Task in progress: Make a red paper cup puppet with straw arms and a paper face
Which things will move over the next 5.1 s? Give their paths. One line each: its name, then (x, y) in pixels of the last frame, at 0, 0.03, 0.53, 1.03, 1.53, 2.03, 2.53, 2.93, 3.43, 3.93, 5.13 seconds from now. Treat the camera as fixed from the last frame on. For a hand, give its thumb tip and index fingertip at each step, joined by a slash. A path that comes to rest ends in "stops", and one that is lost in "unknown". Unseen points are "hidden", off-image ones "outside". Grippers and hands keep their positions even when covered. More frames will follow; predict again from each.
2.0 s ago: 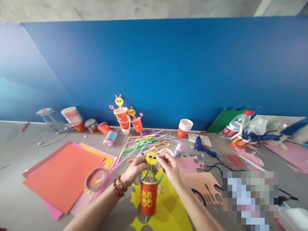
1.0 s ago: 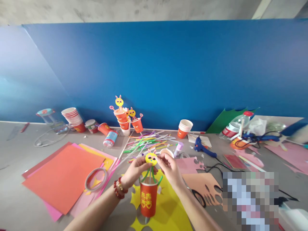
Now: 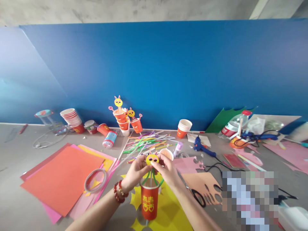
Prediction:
red paper cup puppet with green straw arms and yellow face: (150, 194) (150, 194) (150, 195) (150, 193) (150, 192) (150, 191) (154, 186) (162, 196) (162, 197) (163, 196) (159, 200)
left hand: (155, 167)/(154, 162) (155, 167)/(154, 162) (156, 168)/(154, 161) (151, 161)/(152, 160) (150, 160)/(153, 158) (150, 160)/(150, 160) (147, 163)/(148, 163) (157, 221)/(165, 197) (155, 224)/(170, 210) (154, 214)/(169, 205) (152, 216)/(159, 205)
right hand: (152, 161)/(154, 163) (151, 161)/(154, 163) (152, 161)/(154, 163) (152, 163)/(153, 162) (158, 161)/(156, 159) (152, 169)/(153, 166) (149, 197)/(156, 165) (164, 198)/(163, 176) (162, 196)/(162, 175) (164, 195)/(163, 174) outside/(165, 182)

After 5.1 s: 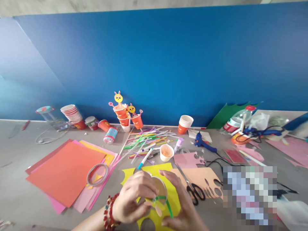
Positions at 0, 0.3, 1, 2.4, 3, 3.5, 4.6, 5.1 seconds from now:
red paper cup puppet with green straw arms and yellow face: (159, 194) (158, 195) (158, 201) (156, 196) (157, 197) (157, 188) (151, 188) (119, 164)
left hand: (152, 208)/(160, 198) (154, 213)/(164, 204) (154, 216)/(159, 211) (146, 159)/(145, 160) (149, 161)/(147, 160) (154, 182)/(155, 165) (149, 183)/(148, 165) (116, 158)/(113, 149)
right hand: (163, 226)/(165, 176) (165, 209)/(163, 206) (163, 209)/(163, 209) (159, 203)/(157, 174) (162, 200)/(155, 172) (162, 190)/(155, 173) (162, 174)/(157, 181) (171, 182)/(168, 175)

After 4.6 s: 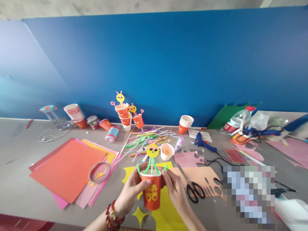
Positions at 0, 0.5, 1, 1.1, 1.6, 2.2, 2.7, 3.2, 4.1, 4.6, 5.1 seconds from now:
red paper cup puppet with green straw arms and yellow face: (152, 185) (120, 162) (119, 161) (119, 161) (118, 159) (118, 155) stops
pink paper sheet with cut-out edge: (189, 160) (189, 160) (189, 160) (189, 160) (189, 160) (189, 160) (189, 160) (189, 160) (187, 160) (192, 157) (203, 149)
left hand: (150, 179)/(149, 163) (118, 156)/(115, 147) (118, 156)/(112, 145) (118, 156)/(114, 143) (119, 160)/(111, 143) (149, 203)/(158, 181) (146, 207)/(151, 177) (144, 197)/(149, 174) (144, 199)/(152, 180) (145, 200)/(151, 181) (144, 193)/(150, 181)
right hand: (162, 171)/(158, 178) (171, 180)/(169, 173) (167, 183)/(164, 179) (167, 183)/(164, 179) (167, 182)/(163, 180) (167, 183)/(164, 182) (168, 182)/(167, 185) (168, 182)/(166, 185) (197, 157)/(194, 157) (202, 151)/(200, 152) (221, 146)/(219, 145)

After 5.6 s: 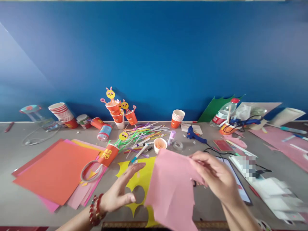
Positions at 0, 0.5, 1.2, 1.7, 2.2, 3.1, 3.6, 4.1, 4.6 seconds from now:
pink paper sheet with cut-out edge: (172, 189) (149, 192) (145, 188) (148, 190) (145, 193) stops
small clear tape roll: (178, 146) (178, 146) (178, 146) (178, 146) (178, 146) (155, 172) (155, 170) stops
left hand: (135, 198)/(143, 166) (145, 178)/(148, 187) (136, 179)/(133, 160) (148, 194)/(155, 180) (151, 196)/(155, 178) (149, 189)/(150, 168) (153, 177)/(154, 163) stops
right hand: (193, 162)/(191, 163) (167, 166)/(165, 167) (170, 180)/(163, 177) (168, 180)/(160, 180) (176, 161)/(174, 160) (158, 176)/(153, 163) (157, 177)/(153, 162) (159, 174)/(154, 160) (159, 175)/(153, 161)

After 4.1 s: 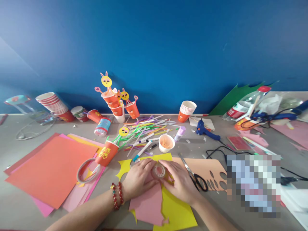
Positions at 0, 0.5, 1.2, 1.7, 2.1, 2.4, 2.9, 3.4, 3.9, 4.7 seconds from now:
black and white pen: (151, 148) (151, 148) (151, 148) (151, 148) (151, 148) (151, 148) (160, 144) (174, 139) (183, 155) (183, 153)
right hand: (165, 177)/(159, 162) (164, 177)/(158, 162) (163, 177)/(158, 163) (164, 178)/(158, 163) (164, 177)/(159, 164) (158, 158)/(155, 156) (147, 144)/(148, 148) (177, 143)/(172, 143) (184, 157)/(180, 154) (184, 154)/(181, 154)

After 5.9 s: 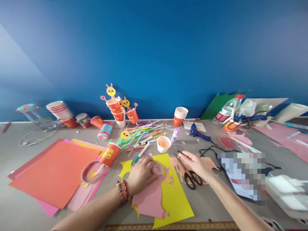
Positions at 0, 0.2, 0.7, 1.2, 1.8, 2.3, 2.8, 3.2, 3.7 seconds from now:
black and white pen: (183, 154) (186, 154) (169, 174) (168, 175) (166, 170) (166, 210) (188, 189) (200, 206) (188, 175)
left hand: (158, 175)/(158, 164) (158, 176)/(158, 164) (159, 175)/(158, 164) (160, 176)/(159, 165) (163, 171)/(160, 165) (164, 214)/(157, 214) (142, 155)/(138, 158) (149, 149)/(151, 147) (160, 177)/(160, 164)
right hand: (179, 154)/(178, 157) (182, 154)/(180, 154) (166, 176)/(162, 173) (164, 176)/(163, 177) (164, 176)/(158, 163) (162, 217)/(153, 190) (188, 195)/(178, 182) (187, 202)/(178, 197) (177, 171)/(171, 179)

